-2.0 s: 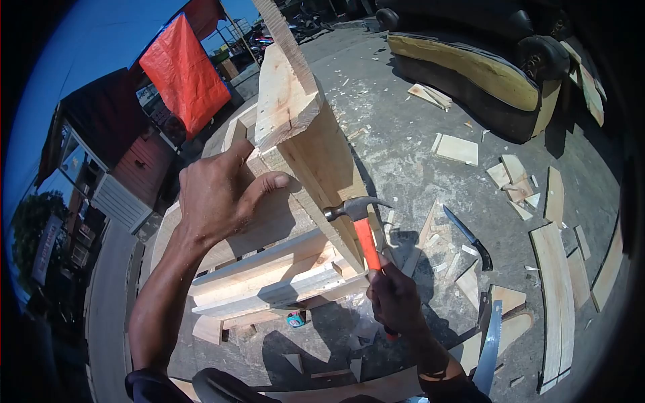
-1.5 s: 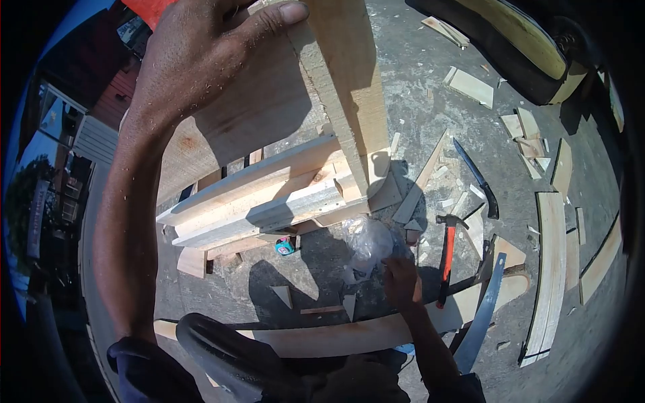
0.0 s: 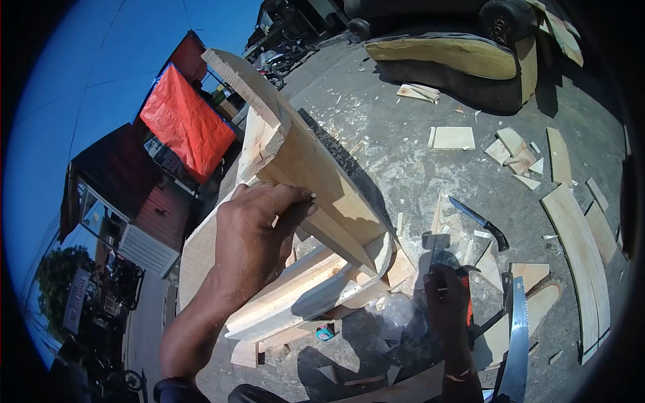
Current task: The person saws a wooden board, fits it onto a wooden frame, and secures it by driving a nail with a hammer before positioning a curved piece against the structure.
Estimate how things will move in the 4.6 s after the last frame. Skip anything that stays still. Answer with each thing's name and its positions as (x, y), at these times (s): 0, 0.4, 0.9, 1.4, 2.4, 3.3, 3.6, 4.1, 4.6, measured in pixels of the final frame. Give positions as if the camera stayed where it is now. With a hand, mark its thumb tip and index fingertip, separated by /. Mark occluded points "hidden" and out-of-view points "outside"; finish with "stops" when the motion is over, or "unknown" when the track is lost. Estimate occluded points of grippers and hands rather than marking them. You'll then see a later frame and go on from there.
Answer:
claw hammer with orange handle: (468, 300) (464, 296) (376, 190) (361, 190) (400, 161) (346, 204) (348, 206) (344, 205) (335, 214)
metal nail: (311, 195) (282, 167) (287, 168) (289, 167) (278, 183) (278, 183) (278, 183) (278, 183) hidden
left hand: (309, 207)/(306, 196) (276, 174)/(278, 163) (280, 172)/(281, 163) (279, 173)/(279, 166) (261, 191)/(250, 194) stops
right hand: (426, 280)/(435, 266) (458, 312)/(468, 302) (384, 225)/(387, 194) (371, 214)/(370, 191) (385, 195)/(390, 168) (359, 230)/(358, 208) (370, 221)/(369, 200) (381, 196)/(378, 178) (347, 232)/(345, 196)

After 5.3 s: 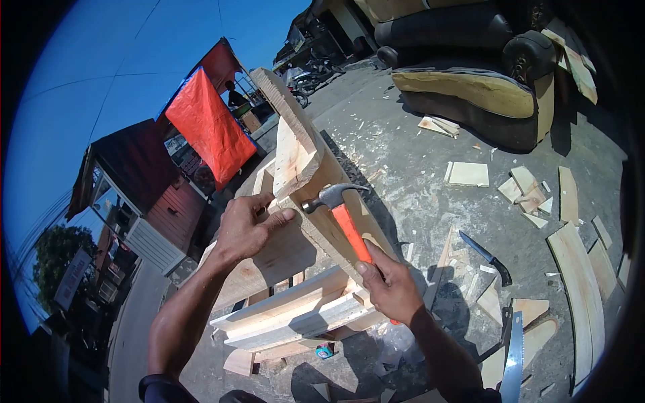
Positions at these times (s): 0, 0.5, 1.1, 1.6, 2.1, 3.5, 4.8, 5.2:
claw hammer with orange handle: (356, 240) (424, 290) (469, 366) (439, 358) (414, 338) (352, 288) (450, 245) (376, 258)
metal nail: hidden hidden hidden hidden (328, 203) (323, 222) stops
left hand: (291, 216)/(279, 210) (294, 216)/(272, 190) (371, 388)/(379, 376) (385, 358)/(391, 350) (331, 206)/(330, 199) (294, 192)/(270, 193) (295, 208)/(275, 215) (298, 207)/(277, 214)
right hand: (361, 264)/(361, 240) (419, 306)/(417, 297) (461, 382)/(464, 373) (429, 373)/(434, 366) (405, 355)/(414, 340) (377, 294)/(370, 274) (424, 260)/(412, 255) (382, 273)/(379, 265)

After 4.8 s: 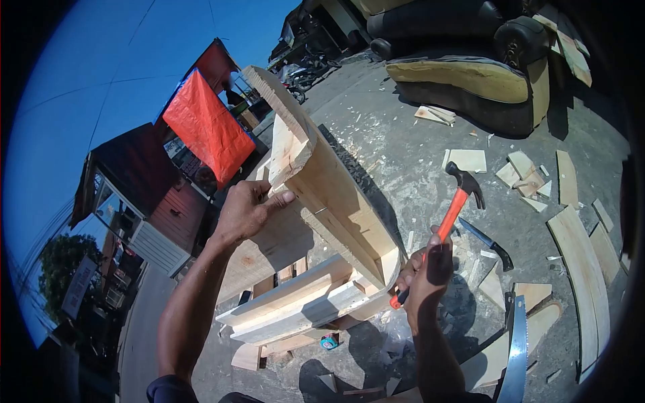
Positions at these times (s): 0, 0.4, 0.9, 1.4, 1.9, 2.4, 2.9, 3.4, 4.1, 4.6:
claw hammer with orange handle: (444, 228) (371, 243) (373, 235) (382, 234) (456, 333) (486, 334) (421, 286) (435, 342) (440, 356) (436, 355)
left hand: (290, 196)/(272, 205) (293, 195)/(273, 203) (295, 192)/(274, 204) (295, 194)/(273, 203) (240, 284)/(233, 278) (227, 325)/(236, 325) (233, 328)/(240, 333) (233, 327)/(241, 330) stops
right hand: (419, 243)/(407, 240) (378, 258)/(375, 250) (382, 251)/(376, 246) (384, 246)/(379, 242) (449, 340)/(449, 342) (477, 340)/(480, 331) (413, 292)/(412, 290) (429, 345)/(431, 342) (437, 348)/(442, 339) (398, 398)/(398, 393)

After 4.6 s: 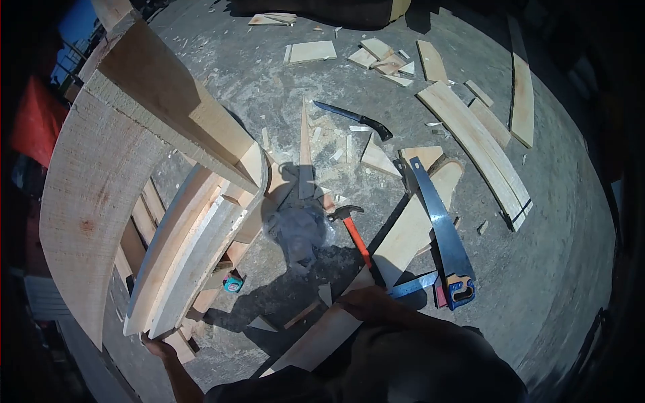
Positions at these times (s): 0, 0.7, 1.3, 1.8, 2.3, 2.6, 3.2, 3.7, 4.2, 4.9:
short quarter-round wooden piece: (179, 346) (179, 346) (179, 346) (179, 345) (164, 376) (121, 343) (108, 347) (110, 330) (132, 309) (136, 306)
left hand: (142, 331)/(146, 321) (139, 338)/(146, 325) (142, 337)/(152, 330) (183, 348)/(185, 341) (177, 373)/(177, 369) (163, 355)/(158, 349) (127, 372)/(120, 379) (113, 360)/(110, 353) (120, 337)/(121, 326) (125, 336)/(131, 325)
right hand: (344, 304)/(340, 300) (331, 325)/(323, 309) (328, 325)/(321, 308) (328, 327)/(324, 309) (217, 344)/(190, 332) (147, 385)/(114, 358) (110, 377)/(102, 360) (96, 331)/(86, 319) stops

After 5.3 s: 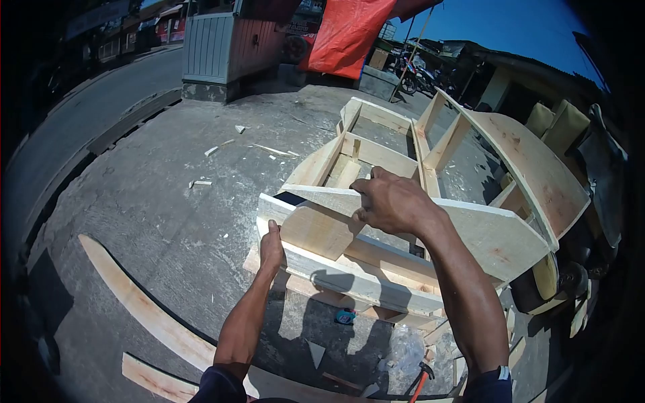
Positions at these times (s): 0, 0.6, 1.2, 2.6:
left hand: (271, 216)/(285, 227) (279, 229)/(286, 230) (292, 255)/(289, 233) (275, 221)/(289, 230)
right hand: (364, 213)/(364, 191) (368, 212)/(363, 197) (363, 215)/(363, 195) (359, 215)/(369, 203)

